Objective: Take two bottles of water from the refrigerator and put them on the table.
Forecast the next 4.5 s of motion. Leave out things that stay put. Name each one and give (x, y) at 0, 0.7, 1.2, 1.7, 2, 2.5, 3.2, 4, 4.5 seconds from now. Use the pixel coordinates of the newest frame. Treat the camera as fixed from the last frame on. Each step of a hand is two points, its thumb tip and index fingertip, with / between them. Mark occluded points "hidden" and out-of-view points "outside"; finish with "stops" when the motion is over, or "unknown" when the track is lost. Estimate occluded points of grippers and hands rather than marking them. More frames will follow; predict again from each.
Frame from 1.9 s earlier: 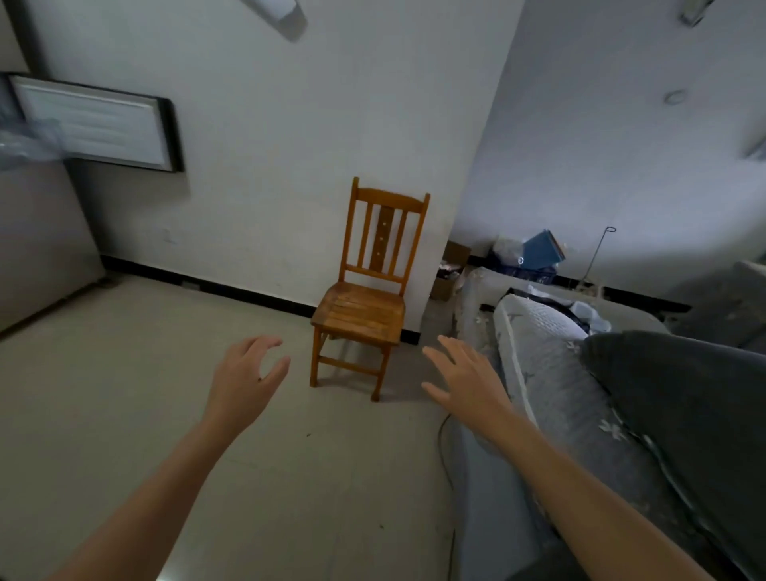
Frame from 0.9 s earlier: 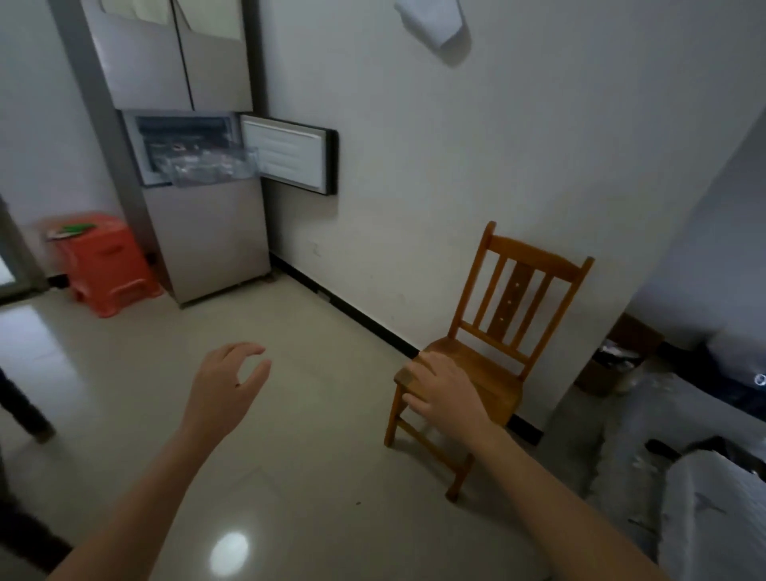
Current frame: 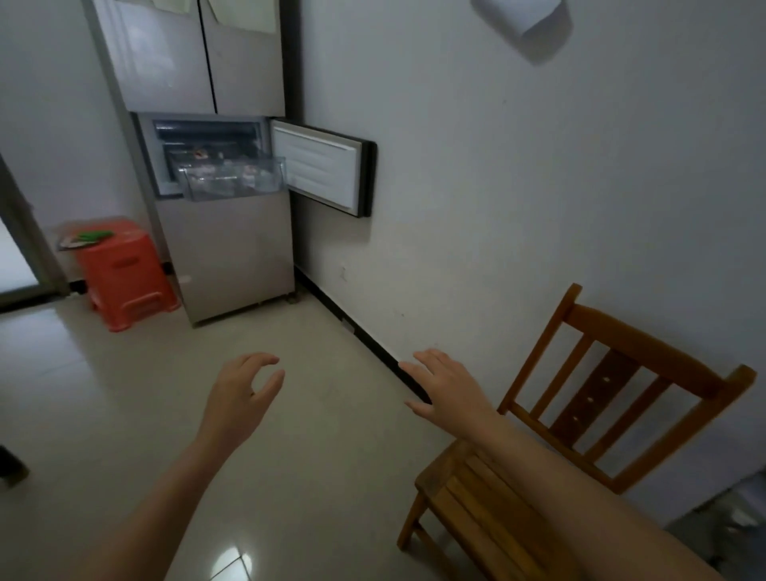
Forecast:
left hand: (276, 370)/(274, 358) (266, 321)/(261, 315) (207, 259)/(203, 254) (230, 230)/(229, 227) (247, 198)/(246, 195) (234, 195)/(234, 191) (224, 173)/(224, 170) (222, 164)/(220, 162) (187, 154)/(184, 153)
right hand: (402, 394)/(398, 354) (368, 311)/(360, 289) (296, 246)/(290, 227) (302, 228)/(299, 213) (311, 202)/(307, 190) (295, 194)/(290, 184) (277, 167)/(274, 159) (248, 159)/(242, 153) (237, 158)/(232, 154)

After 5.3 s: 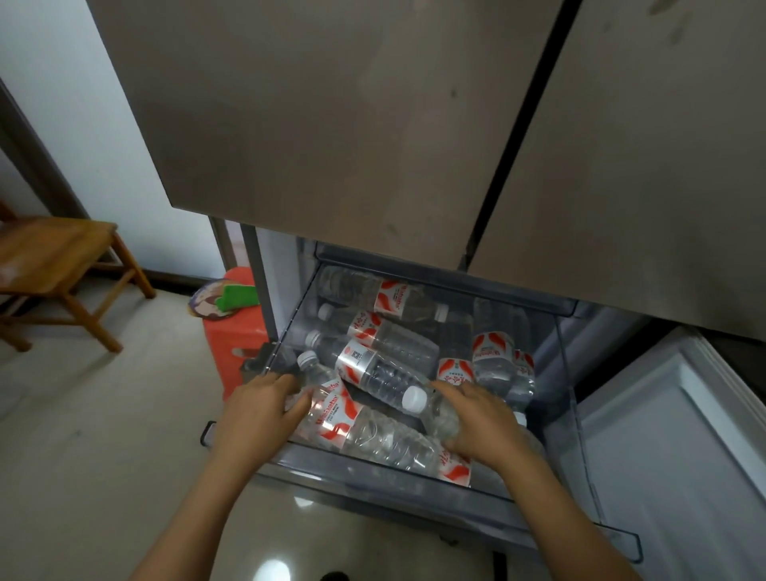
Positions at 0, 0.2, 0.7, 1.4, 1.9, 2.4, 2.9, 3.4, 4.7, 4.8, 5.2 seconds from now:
clear water bottle with red and white label: (464, 431) (472, 414) (472, 390) (467, 395) (482, 397) (421, 370) (142, 402) (24, 578) hidden hidden hidden
clear water bottle with red and white label: (357, 429) (357, 429) (357, 428) (357, 407) (373, 400) (291, 382) outside outside hidden hidden hidden
left hand: (309, 387)/(294, 395) (299, 375)/(298, 380) (356, 376)/(294, 348) (355, 376)/(282, 353) (380, 380)/(305, 325) (307, 372)/(204, 287) outside unknown
right hand: (437, 434)/(430, 373) (441, 407)/(453, 359) (444, 392)/(468, 340) (441, 393)/(463, 344) (452, 384)/(483, 338) (389, 362)/(426, 288) (136, 379)/(146, 280) (17, 580)/outside unknown

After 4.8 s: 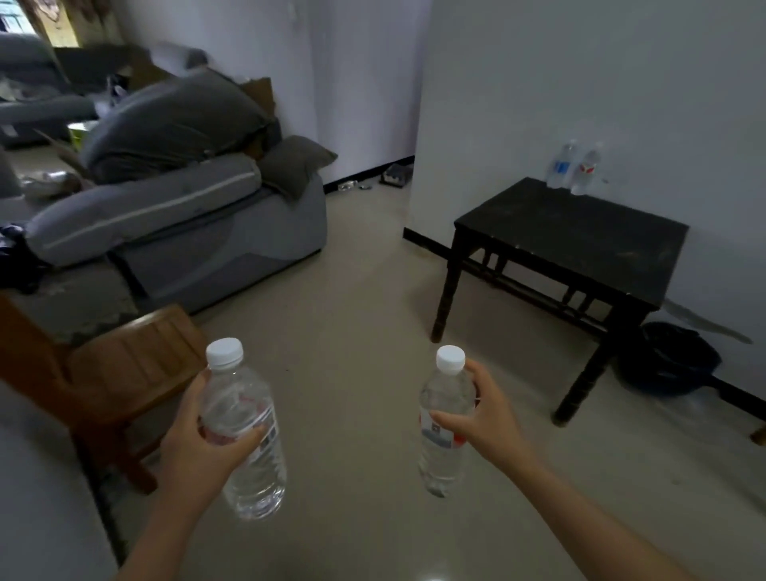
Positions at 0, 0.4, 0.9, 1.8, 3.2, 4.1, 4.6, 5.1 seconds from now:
clear water bottle with red and white label: (445, 422) (365, 328) (358, 251) (317, 173) (366, 139) (412, 134) (445, 131) (479, 137)
clear water bottle with red and white label: (243, 431) (191, 339) (236, 251) (232, 167) (310, 130) (374, 116) (407, 120) (454, 122)
left hand: (267, 429)/(219, 364) (211, 343)/(171, 287) (251, 252)/(215, 204) (244, 170)/(220, 134) (317, 130)/(307, 111) (380, 119)/(377, 101) (412, 121)/(411, 108) (460, 123)/(463, 111)
right hand: (431, 415)/(446, 363) (360, 326)/(372, 278) (349, 248)/(360, 211) (314, 174)/(320, 147) (363, 138)/(373, 122) (410, 131)/(424, 120) (443, 128)/(458, 121) (479, 137)/(494, 128)

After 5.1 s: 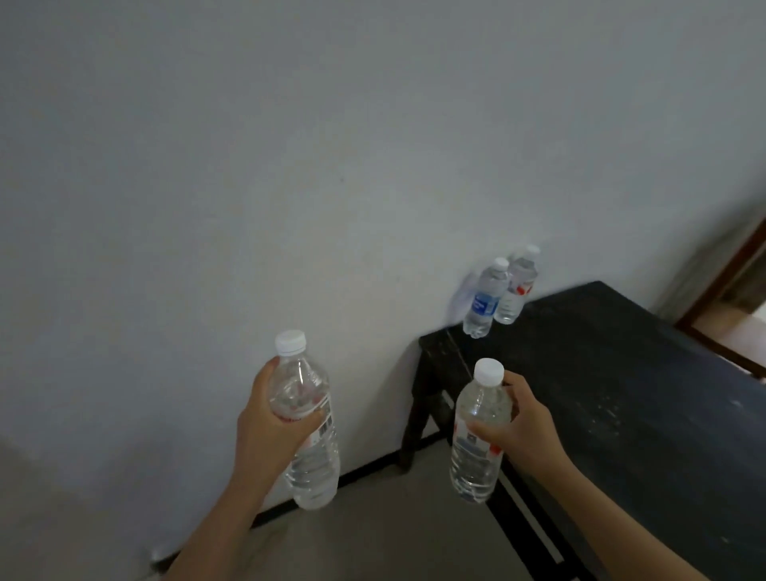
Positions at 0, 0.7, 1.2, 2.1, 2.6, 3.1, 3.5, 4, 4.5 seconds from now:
clear water bottle with red and white label: (480, 432) (579, 431) (653, 404) (646, 338) (594, 283) (572, 271) stops
clear water bottle with red and white label: (304, 423) (436, 345) (521, 338) (571, 285) (550, 284) stops
left hand: (331, 409)/(286, 358) (455, 338)/(440, 293) (544, 338)/(530, 295) (589, 282)/(575, 256) (566, 273)/(553, 259) (564, 284)/(553, 252) (564, 284)/(544, 254) (589, 287)/(576, 248) (589, 314)/(587, 289)
right hand: (466, 424)/(488, 375) (569, 409)/(611, 382) (644, 385)/(686, 366) (639, 321)/(672, 307) (590, 269)/(608, 256) (567, 261)/(583, 249) (567, 267)/(584, 250) (625, 290)/(646, 265) (654, 326)/(671, 301)

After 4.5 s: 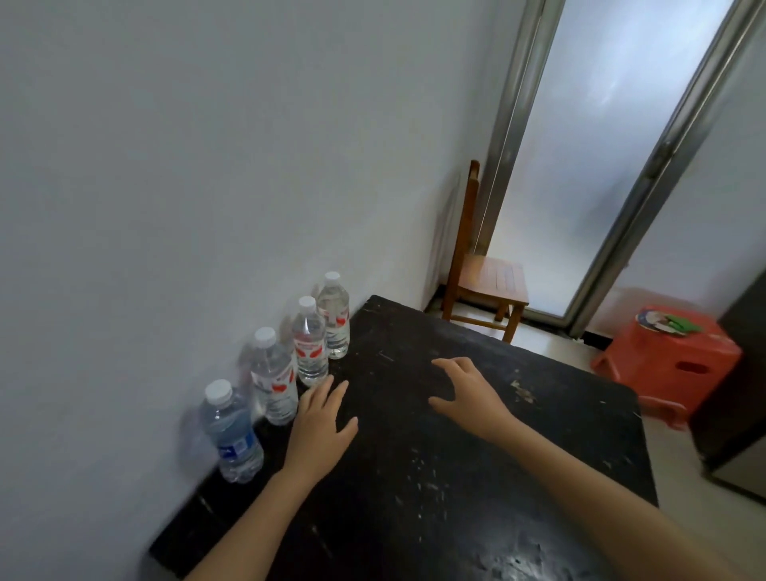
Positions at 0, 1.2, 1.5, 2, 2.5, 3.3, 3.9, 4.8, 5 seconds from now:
left hand: (356, 411)/(343, 371) outside/(413, 527) outside unknown
right hand: (425, 396)/(429, 353) outside unknown

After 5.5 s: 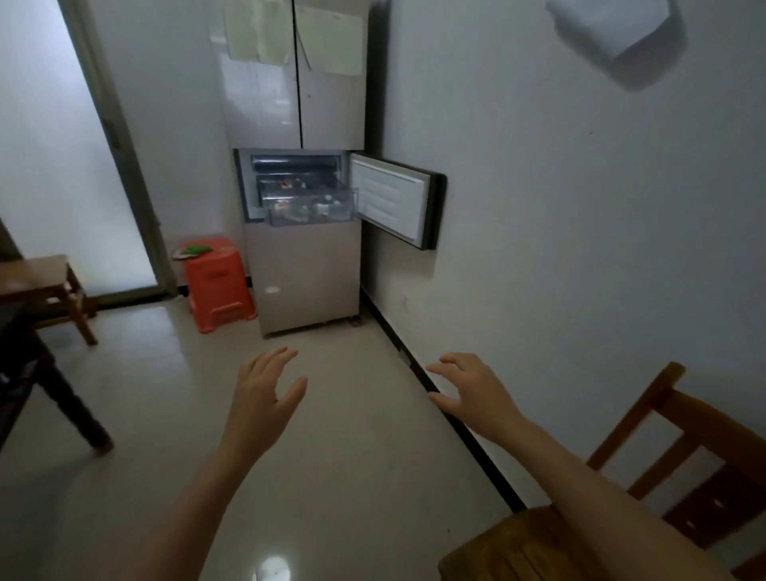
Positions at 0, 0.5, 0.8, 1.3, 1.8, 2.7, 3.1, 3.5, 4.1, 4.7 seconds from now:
clear water bottle with red and white label: hidden hidden hidden (325, 213) (325, 213) (325, 213) (325, 213) (325, 213) (325, 213) (316, 196)
left hand: (300, 382)/(292, 352) (247, 312)/(237, 292) (259, 272)/(251, 256) (291, 236)/(285, 223) (288, 228)/(282, 218) (284, 214)/(280, 207) (284, 197)/(278, 189) (288, 186)/(282, 191) (280, 187)/(277, 194) (280, 191)/(277, 190)
right hand: (427, 391)/(427, 361) (355, 303)/(353, 286) (349, 271)/(348, 257) (361, 242)/(361, 232) (346, 228)/(344, 220) (328, 207)/(327, 202) (319, 192)/(317, 187) (315, 192)/(311, 190) (313, 209)/(304, 208) (306, 197)/(302, 190)

